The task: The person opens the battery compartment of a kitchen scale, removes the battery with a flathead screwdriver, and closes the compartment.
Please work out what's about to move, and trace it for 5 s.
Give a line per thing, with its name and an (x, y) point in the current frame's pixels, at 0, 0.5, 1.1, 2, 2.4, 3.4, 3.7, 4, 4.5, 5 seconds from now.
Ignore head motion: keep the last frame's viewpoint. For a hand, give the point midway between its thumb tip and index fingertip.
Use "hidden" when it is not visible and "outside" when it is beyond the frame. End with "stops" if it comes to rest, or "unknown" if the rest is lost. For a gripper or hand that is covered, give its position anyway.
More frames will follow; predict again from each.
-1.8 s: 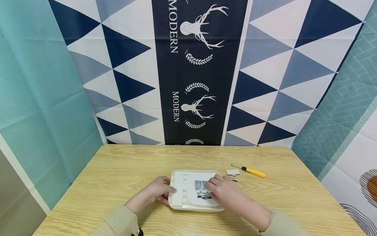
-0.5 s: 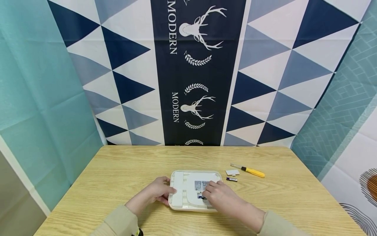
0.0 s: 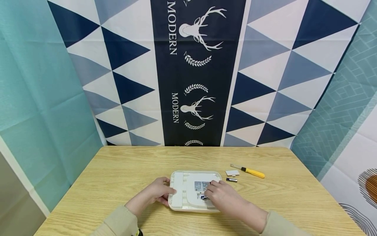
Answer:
small black and silver battery: (205, 197) (211, 192) (221, 187) (231, 184) (232, 185) stops
right hand: (214, 196) (222, 191) (232, 186) (240, 184) (242, 183) (241, 184) (241, 183) (242, 181) (243, 174) (240, 174)

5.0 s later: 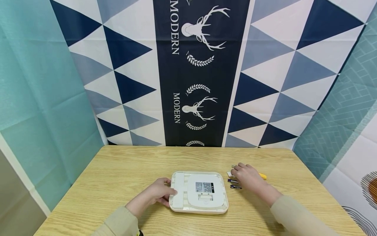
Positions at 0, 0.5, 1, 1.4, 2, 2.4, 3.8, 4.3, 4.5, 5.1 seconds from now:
white plastic battery cover: (230, 174) (230, 173) (230, 173) (230, 173) hidden hidden (219, 177) (213, 178) (211, 180) (206, 188)
right hand: (242, 176) (241, 176) (241, 175) (242, 173) (241, 171) (240, 171) (227, 176) (223, 179) (222, 181) (216, 189)

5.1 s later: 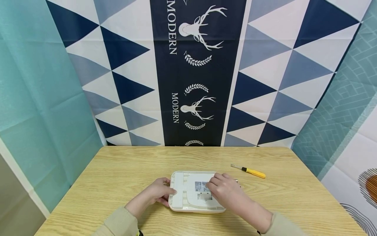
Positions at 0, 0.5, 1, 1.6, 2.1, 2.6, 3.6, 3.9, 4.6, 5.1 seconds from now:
white plastic battery cover: (205, 187) (202, 192) (201, 195) (201, 195) (201, 196) (201, 196) (204, 196) stops
left hand: (182, 189) (182, 189) (182, 189) (182, 189) (182, 189) (182, 189) (175, 184) (175, 185) (177, 189) (181, 192)
right hand: (215, 188) (212, 192) (210, 193) (211, 197) (212, 201) (212, 202) (217, 195) (224, 189) (227, 192) (226, 194)

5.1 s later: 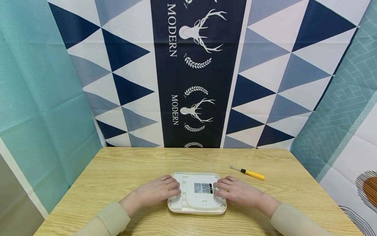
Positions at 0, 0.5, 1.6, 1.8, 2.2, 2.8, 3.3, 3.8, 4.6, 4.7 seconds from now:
yellow and white kitchen scale: (197, 193) (196, 195) (194, 188) (194, 186) (195, 182) (198, 178) (196, 173) (196, 174) (194, 178) (195, 179)
white plastic battery cover: (204, 198) (204, 198) (201, 190) (201, 188) (202, 182) hidden hidden hidden hidden hidden
left hand: (180, 194) (180, 194) (176, 187) (177, 184) (176, 180) (176, 170) (174, 164) (174, 165) (174, 169) (175, 170)
right hand: (226, 196) (225, 197) (223, 190) (223, 188) (224, 184) (226, 182) (231, 175) (233, 171) (227, 170) (226, 171)

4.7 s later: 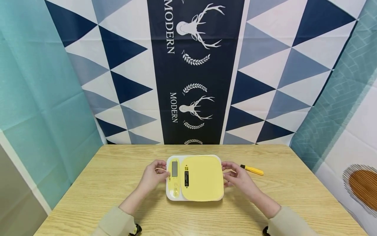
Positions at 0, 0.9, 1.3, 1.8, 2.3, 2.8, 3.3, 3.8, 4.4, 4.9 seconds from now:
yellow and white kitchen scale: (195, 178) (197, 193) (197, 192) (193, 192) (193, 193) (194, 193) (194, 193) (194, 193) (193, 193) (194, 190)
left hand: (174, 169) (177, 185) (178, 185) (174, 183) (174, 183) (175, 180) stops
right hand: (227, 169) (229, 183) (228, 184) (223, 187) (223, 188) (230, 189) (234, 201) (230, 205) (231, 208) (229, 201)

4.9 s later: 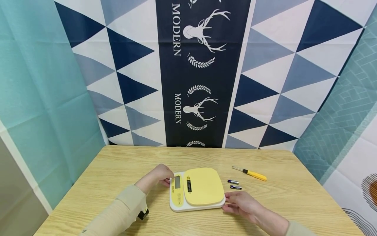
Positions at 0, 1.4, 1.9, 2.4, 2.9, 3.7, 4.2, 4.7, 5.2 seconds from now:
yellow and white kitchen scale: (197, 189) (198, 182) (196, 181) (196, 181) (195, 183) (195, 183) (195, 186) (197, 189) (200, 190)
left hand: (180, 177) (177, 175) (174, 177) (173, 181) (174, 188) (177, 197) (180, 204) (182, 210) (186, 214)
right hand: (232, 199) (233, 185) (232, 178) (231, 172) (229, 169) (224, 164) (223, 165) (221, 167) (221, 169)

